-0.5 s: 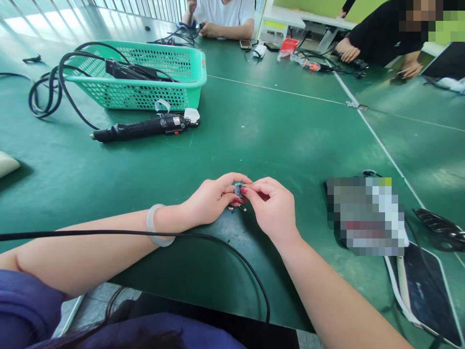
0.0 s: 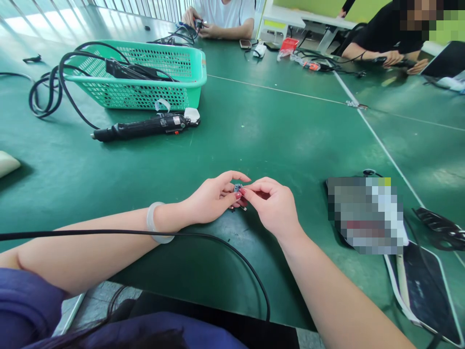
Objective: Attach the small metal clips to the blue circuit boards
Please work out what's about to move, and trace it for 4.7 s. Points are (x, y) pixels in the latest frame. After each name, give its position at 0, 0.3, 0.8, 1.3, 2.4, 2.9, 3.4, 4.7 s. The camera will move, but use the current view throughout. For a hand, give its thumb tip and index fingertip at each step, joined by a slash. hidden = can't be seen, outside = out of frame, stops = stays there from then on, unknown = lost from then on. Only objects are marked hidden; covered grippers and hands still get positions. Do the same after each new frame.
small blue circuit board: (238, 189) (230, 179) (231, 178) (233, 182) (240, 189) (239, 186) (234, 176) (241, 195)
tiny copper contact clip: (231, 207) (231, 207) (231, 207) (231, 207) (231, 207) (231, 207) (227, 209) (241, 191)
left hand: (240, 195)/(248, 183) (235, 181)/(239, 179) (236, 179)/(235, 174) (231, 178)/(240, 173) (240, 185)/(244, 184) (236, 183)/(241, 181) (230, 175)/(234, 169) (246, 191)/(248, 191)
right hand: (241, 189)/(240, 194) (246, 190)/(242, 192) (247, 205)/(245, 210) (244, 197)/(240, 197) (251, 185)/(240, 183) (250, 187)/(240, 184) (229, 207)/(229, 208) (247, 190)/(241, 197)

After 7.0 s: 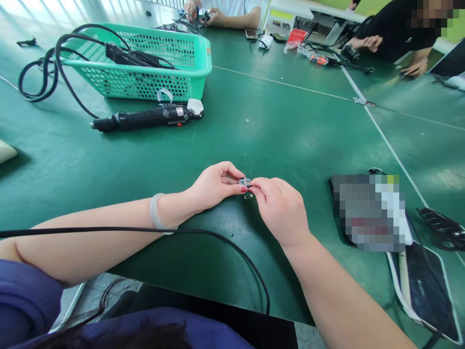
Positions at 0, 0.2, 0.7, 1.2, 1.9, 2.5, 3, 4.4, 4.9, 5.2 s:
rectangular metal clip: (248, 196) (248, 196) (248, 196) (248, 197) (251, 193) (253, 190) (255, 185) (249, 189) stops
left hand: (249, 188)/(240, 179) (249, 191)/(241, 180) (247, 188)/(243, 178) (243, 181)/(241, 174) (244, 180)/(242, 174) (245, 185)/(242, 175) (250, 192)/(245, 181) stops
right hand: (254, 185)/(249, 189) (254, 185)/(252, 190) (251, 186)/(250, 188) (252, 196)/(248, 197) (272, 191)/(260, 195) (260, 191)/(257, 193) (264, 183)/(258, 190) (252, 191)/(250, 188) stops

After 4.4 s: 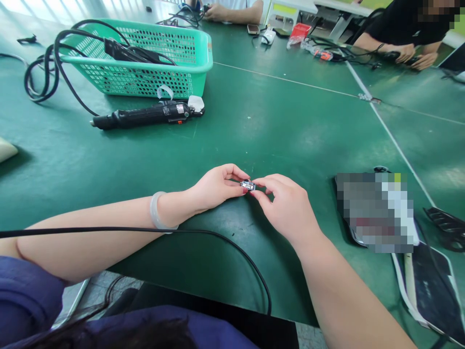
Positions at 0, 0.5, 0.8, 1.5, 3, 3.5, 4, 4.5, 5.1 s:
small blue circuit board: (248, 185) (245, 184) (244, 185) (254, 174) (134, 165) (134, 171) (129, 158) (236, 163) (248, 195)
rectangular metal clip: (250, 187) (248, 186) (247, 187) (255, 176) hidden hidden (256, 192) stops
left hand: (250, 190)/(246, 181) (250, 189)/(246, 182) (250, 189)/(245, 182) (247, 190)/(247, 163) (143, 167)/(143, 164) (144, 168)/(148, 170) (140, 157)/(143, 157) (242, 160)/(242, 162) (257, 195)/(256, 196)
right hand: (253, 189)/(251, 187) (250, 190)/(249, 188) (250, 190)/(248, 188) (259, 178)/(258, 173) (258, 175)/(262, 171) (259, 174)/(261, 171) (263, 175)/(260, 172) (270, 175)/(263, 176) (265, 178)/(258, 179)

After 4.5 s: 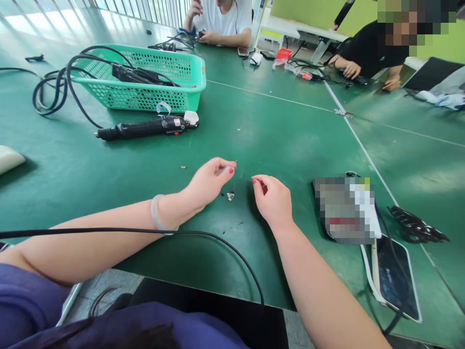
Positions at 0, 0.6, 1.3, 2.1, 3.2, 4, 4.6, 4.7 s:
small blue circuit board: (225, 170) (236, 197) (233, 176) (234, 182) (234, 179) (237, 181) (240, 184) (240, 184)
left hand: (230, 167)/(231, 169) (244, 197)/(243, 198) (234, 174)/(241, 173) (241, 190)/(242, 180) (239, 185)/(243, 175) (242, 190)/(243, 178) stops
right hand: (255, 180)/(250, 181) (252, 183)/(246, 184) (240, 192)/(239, 194) (238, 185)/(238, 182) (243, 185)/(239, 184) (244, 185)/(248, 181) (241, 187)/(243, 186) (241, 187)/(242, 186)

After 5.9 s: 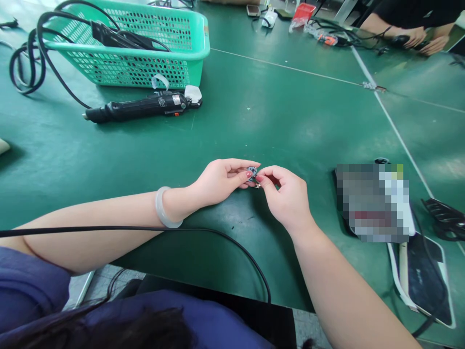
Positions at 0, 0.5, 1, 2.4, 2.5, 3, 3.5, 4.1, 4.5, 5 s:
small blue circuit board: (252, 174) (252, 174) (253, 175) (253, 174) (253, 174) (254, 174) (240, 164) (243, 165) (247, 169) (248, 172)
left hand: (256, 172)/(260, 166) (256, 171)/(259, 166) (255, 173)/(261, 169) (254, 181)/(261, 168) (254, 181)/(262, 166) (258, 182)/(262, 166) (246, 166)/(250, 162) (245, 163)/(250, 159) (249, 169)/(249, 164) (253, 177)/(254, 166)

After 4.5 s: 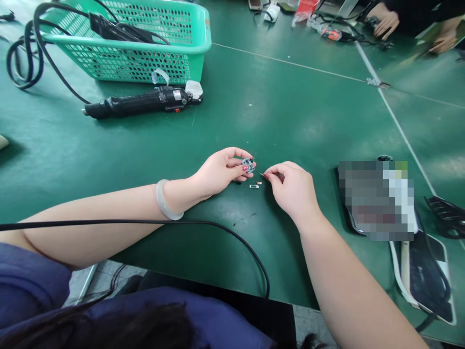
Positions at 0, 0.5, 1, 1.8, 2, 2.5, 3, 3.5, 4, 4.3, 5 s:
small blue circuit board: (248, 165) (250, 168) (249, 165) (254, 173) (257, 179) (256, 185) (253, 168) (239, 154) (249, 163) stops
tiny copper contact clip: (259, 182) (259, 182) (259, 182) hidden hidden hidden hidden hidden (256, 167) stops
tiny silver contact clip: (262, 174) (255, 168) (263, 164) (267, 176) (261, 180) hidden hidden hidden hidden hidden hidden
left hand: (251, 166)/(250, 160) (254, 173)/(256, 162) (252, 168)/(249, 159) (255, 173)/(263, 169) (263, 181)/(270, 176) (264, 187)/(274, 181) (254, 170)/(262, 163) (239, 155)/(242, 148) (253, 169)/(248, 159) stops
right hand: (268, 173)/(264, 178) (260, 169)/(256, 174) (267, 168)/(260, 168) (274, 172)/(266, 180) (273, 176)/(262, 187) (272, 178)/(260, 190) (272, 174)/(261, 180) (245, 180)/(242, 183) (261, 169)/(255, 170) (261, 169)/(254, 171) (263, 169)/(256, 168)

